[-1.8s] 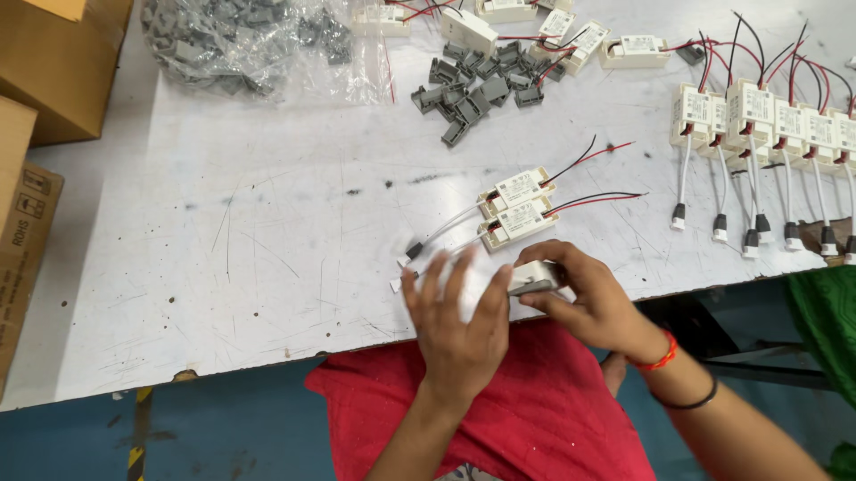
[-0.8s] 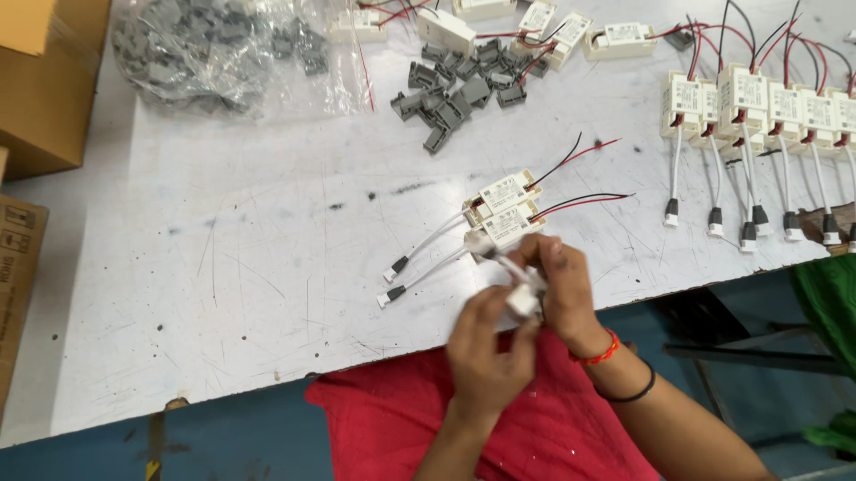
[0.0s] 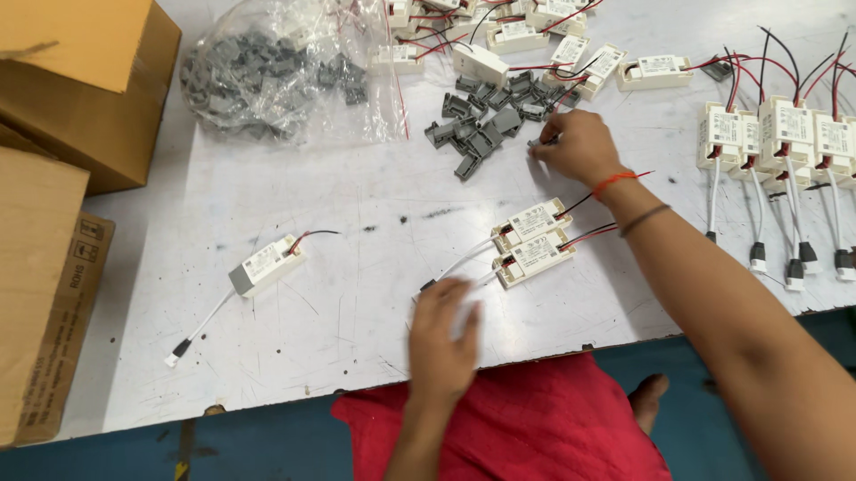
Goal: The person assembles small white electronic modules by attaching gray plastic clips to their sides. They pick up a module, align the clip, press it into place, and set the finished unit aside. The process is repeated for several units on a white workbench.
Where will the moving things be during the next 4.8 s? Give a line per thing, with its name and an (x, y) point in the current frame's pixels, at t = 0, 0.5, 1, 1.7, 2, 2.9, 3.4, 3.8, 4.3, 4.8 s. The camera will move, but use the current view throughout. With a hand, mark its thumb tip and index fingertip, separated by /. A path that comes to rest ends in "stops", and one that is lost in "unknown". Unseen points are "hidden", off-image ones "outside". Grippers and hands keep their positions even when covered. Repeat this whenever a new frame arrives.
white wired electronic module: (534, 258) (575, 304) (573, 304) (573, 304) (573, 304) (575, 307) (574, 303) (565, 307) (574, 313) (550, 298)
gray plastic clip: (543, 143) (586, 288) (556, 305) (555, 314) (559, 317) (560, 308) (558, 303) (550, 316) (541, 324) (540, 296)
left hand: (473, 308)/(465, 286) (549, 330)/(535, 301) (555, 311)/(549, 287) (565, 315)/(552, 281) (581, 347)/(533, 240) (543, 321)/(541, 301) (555, 316)/(535, 277) (554, 325)/(543, 288) (549, 340)/(540, 312) (554, 322)/(526, 280)
right hand: (533, 152)/(546, 141) (593, 309)/(583, 269) (586, 311)/(577, 278) (576, 346)/(577, 329) (585, 353)/(573, 321) (570, 333)/(569, 306) (561, 328)/(550, 289) (568, 334)/(551, 291) (565, 337)/(550, 308) (541, 277)/(537, 274)

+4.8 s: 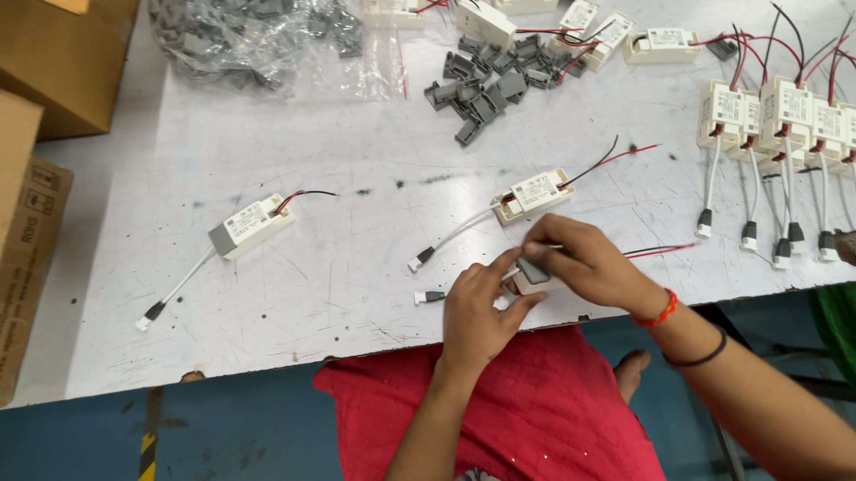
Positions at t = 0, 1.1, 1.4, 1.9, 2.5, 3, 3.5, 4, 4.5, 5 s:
white wired electronic module: (546, 270) (558, 294) (543, 288) (549, 317) (542, 332) (554, 367) (543, 357) (313, 276) (249, 247) (249, 247)
gray plastic clip: (532, 269) (526, 293) (519, 288) (531, 308) (552, 302) (436, 287) (348, 277) (278, 268) (218, 260) (218, 260)
left hand: (544, 296)/(519, 252) (540, 312)/(527, 293) (533, 305)/(520, 278) (523, 332)/(504, 293) (565, 360)/(507, 302) (539, 358)/(525, 316) (527, 342)/(511, 310) (308, 273)/(301, 258) (344, 266)/(326, 249) (464, 258)/(456, 248)
right hand: (534, 250)/(529, 247) (539, 325)/(546, 295) (532, 309)/(533, 278) (552, 326)/(529, 292) (545, 328)/(547, 304) (522, 317)/(537, 322) (500, 306)/(537, 327) (581, 215)/(575, 217) (563, 232)/(565, 235) (499, 140)/(479, 123)

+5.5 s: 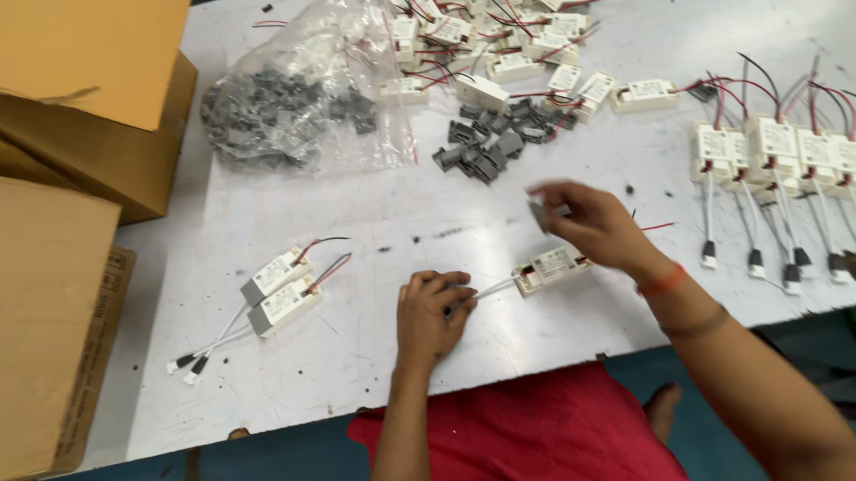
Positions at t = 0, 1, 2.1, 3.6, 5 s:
white wired electronic module: (551, 267) (551, 267) (551, 267) (571, 307) (575, 307)
gray plastic clip: (542, 211) (576, 299) (544, 344) (550, 306) (554, 307)
left hand: (474, 300)/(471, 295) (577, 337)/(574, 306) (543, 334)/(533, 342) (535, 300)/(535, 293) (546, 308)/(532, 287)
right hand: (546, 221)/(532, 196) (566, 289)/(564, 293) (549, 358)/(546, 329) (569, 319)/(557, 297) (567, 324)/(562, 283)

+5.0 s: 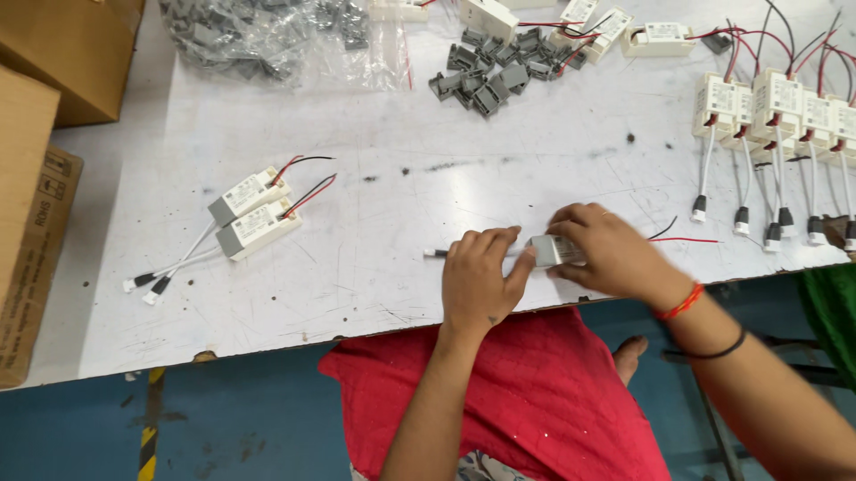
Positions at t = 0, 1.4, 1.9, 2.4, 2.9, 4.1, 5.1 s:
white wired electronic module: (566, 250) (543, 265) (531, 258) (500, 246) (260, 246) stops
white wired electronic module: (716, 106) (716, 106) (716, 106) (716, 106) (716, 106) (501, 227) (536, 169)
white wired electronic module: (777, 106) (777, 106) (777, 106) (777, 106) (777, 106) (639, 172) (593, 254)
gray plastic clip: (543, 251) (544, 265) (509, 260) (475, 254) (233, 262) stops
left hand: (532, 255)/(520, 233) (524, 273)/(529, 239) (530, 269)/(511, 250) (464, 266)/(476, 239) (348, 283)/(329, 252) (536, 258)/(465, 196) (440, 203)/(429, 195)
right hand: (549, 272)/(549, 232) (529, 223)/(519, 230) (517, 233)/(525, 243) (513, 249)/(523, 241) (572, 225)/(587, 217) (598, 204)/(609, 169) (492, 128)/(484, 117)

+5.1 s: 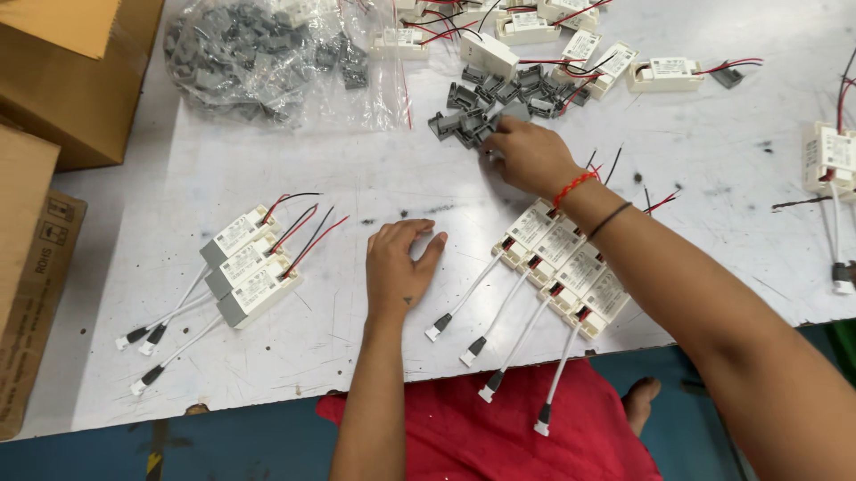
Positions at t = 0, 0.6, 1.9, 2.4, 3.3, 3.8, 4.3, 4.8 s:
white wired electronic module: (602, 302) (602, 302) (572, 299) (572, 301) (574, 305) stops
gray plastic clip: (490, 150) (680, 230) (727, 250) (680, 271) (603, 292) (551, 306) (565, 306) (565, 314)
left hand: (443, 238)/(432, 229) (519, 289)/(453, 240) (508, 297)/(504, 290) (516, 295)/(510, 289) (527, 302)/(517, 301) (534, 302)/(522, 304) stops
right hand: (496, 159)/(488, 148) (667, 241)/(680, 235) (716, 252)/(734, 240) (753, 236)/(746, 224) (530, 288)/(544, 279) (564, 335)/(556, 304) (550, 314)/(584, 308) (587, 341)/(575, 328)

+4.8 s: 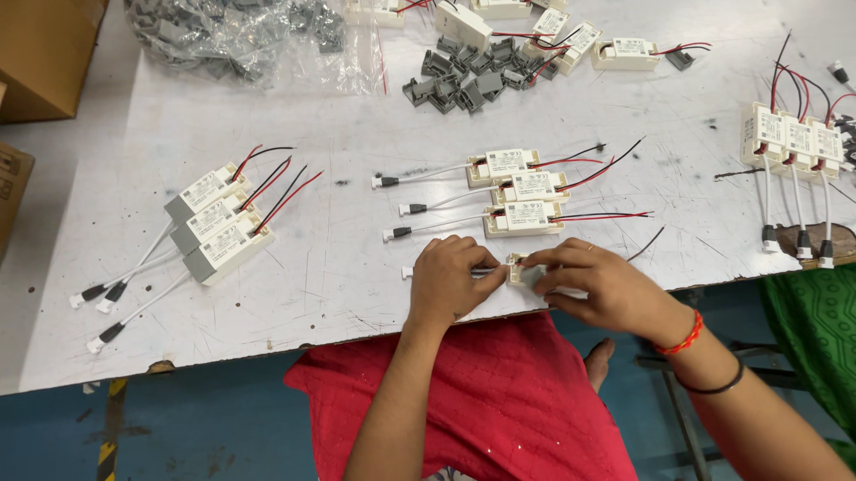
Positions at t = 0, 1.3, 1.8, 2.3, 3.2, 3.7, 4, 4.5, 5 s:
white wired electronic module: (546, 269) (548, 258) (545, 261) (539, 266) (529, 268) (532, 272) (532, 278) (509, 279) (512, 284)
gray plastic clip: (532, 275) (529, 261) (522, 260) (517, 259) (506, 264) (500, 275) (498, 279) (478, 275) (482, 282)
gray plastic clip: hidden hidden hidden (490, 84) (490, 84) (490, 84) (490, 84) (490, 84) (505, 75)
left hand: (507, 269)/(490, 271) (509, 264)/(494, 266) (505, 267)/(493, 266) (507, 278)/(508, 244) (514, 280)/(499, 242) (509, 288)/(499, 253) (504, 296)/(497, 272) (477, 263)/(473, 249) (506, 307)/(490, 261)
right hand: (552, 303)/(542, 290) (531, 280)/(526, 248) (534, 286)/(521, 262) (533, 279)/(517, 250) (518, 288)/(514, 249) (520, 294)/(514, 252) (522, 293)/(511, 262) (531, 146)/(519, 136) (501, 91)/(495, 69)

